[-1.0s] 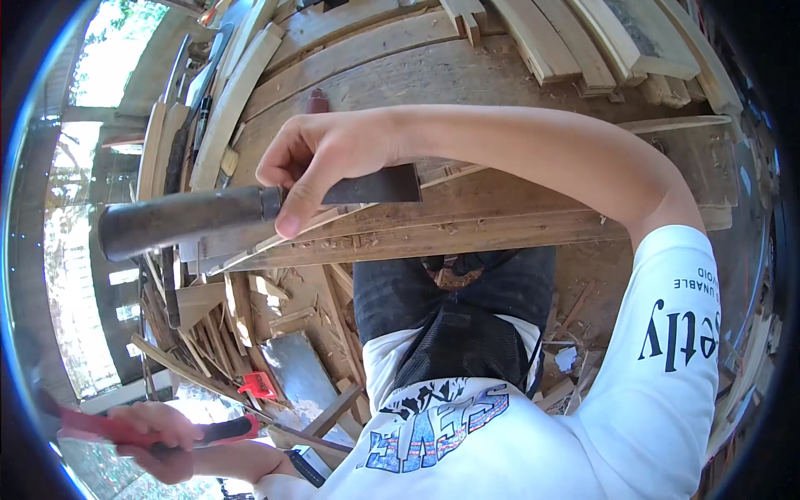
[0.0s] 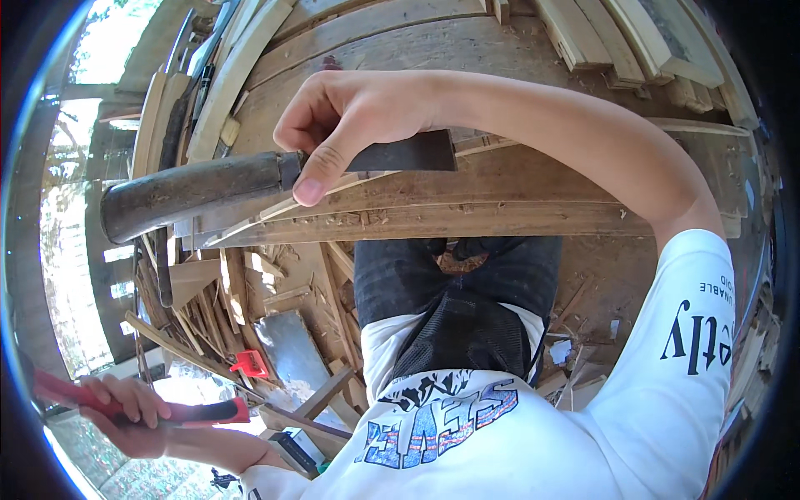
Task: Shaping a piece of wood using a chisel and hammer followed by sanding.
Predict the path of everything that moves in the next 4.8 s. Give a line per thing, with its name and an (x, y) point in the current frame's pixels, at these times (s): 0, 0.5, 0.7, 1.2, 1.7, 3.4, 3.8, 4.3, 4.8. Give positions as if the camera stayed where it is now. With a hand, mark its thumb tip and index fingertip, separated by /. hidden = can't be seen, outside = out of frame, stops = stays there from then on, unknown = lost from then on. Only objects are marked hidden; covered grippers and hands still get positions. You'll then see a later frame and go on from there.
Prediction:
red and black claw hammer: (122, 407) (197, 247) (264, 204) (262, 186) stops
wide chisel with dark wooden handle: (282, 171) (279, 74) outside (442, 102) (219, 321) (307, 176) (299, 183) (285, 156) (212, 155)
left hand: (89, 402)/(110, 389) (213, 278)/(209, 276) (274, 206)/(257, 202) (372, 206)/(305, 150) (145, 324)/(170, 301) (149, 189)/(169, 203) (144, 187)/(163, 201) (148, 144)/(163, 164) (210, 61)/(210, 95)
right hand: (300, 212)/(349, 153) (282, 91)/(338, 95) outside/(337, 13) (437, 127)/(477, 119) (341, 296)/(352, 273) (520, 196)/(544, 170) (519, 196)/(547, 169) (522, 195)/(547, 170) (531, 162)/(526, 102)

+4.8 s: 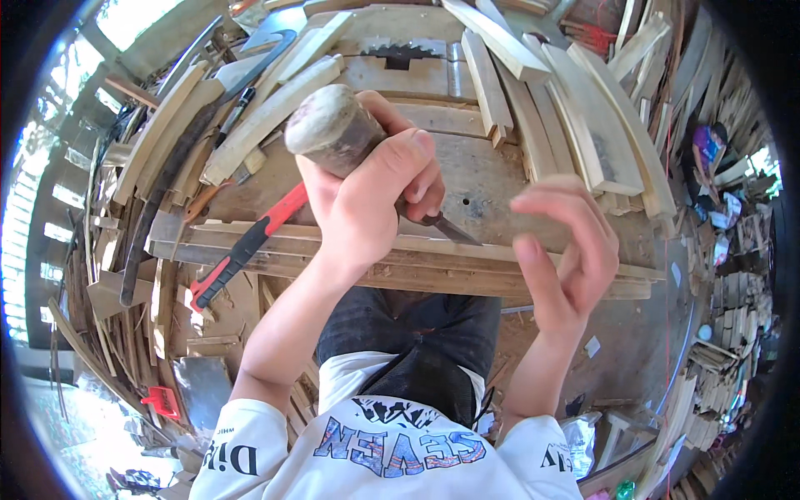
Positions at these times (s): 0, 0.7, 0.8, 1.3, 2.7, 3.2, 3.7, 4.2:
wide chisel with dark wooden handle: (390, 185) (378, 194) (375, 195) (342, 224) (433, 147) stops
left hand: (418, 135)/(397, 149) (387, 141)/(374, 161) (382, 144)/(370, 165) (295, 187)/(296, 201) (429, 232)/(414, 213) (440, 256)/(418, 241) stops
right hand: (525, 237)/(524, 211) (654, 167)/(588, 26) (629, 180)/(586, 39) (481, 253)/(489, 231) (469, 255)/(473, 242) (462, 253)/(469, 247) stops

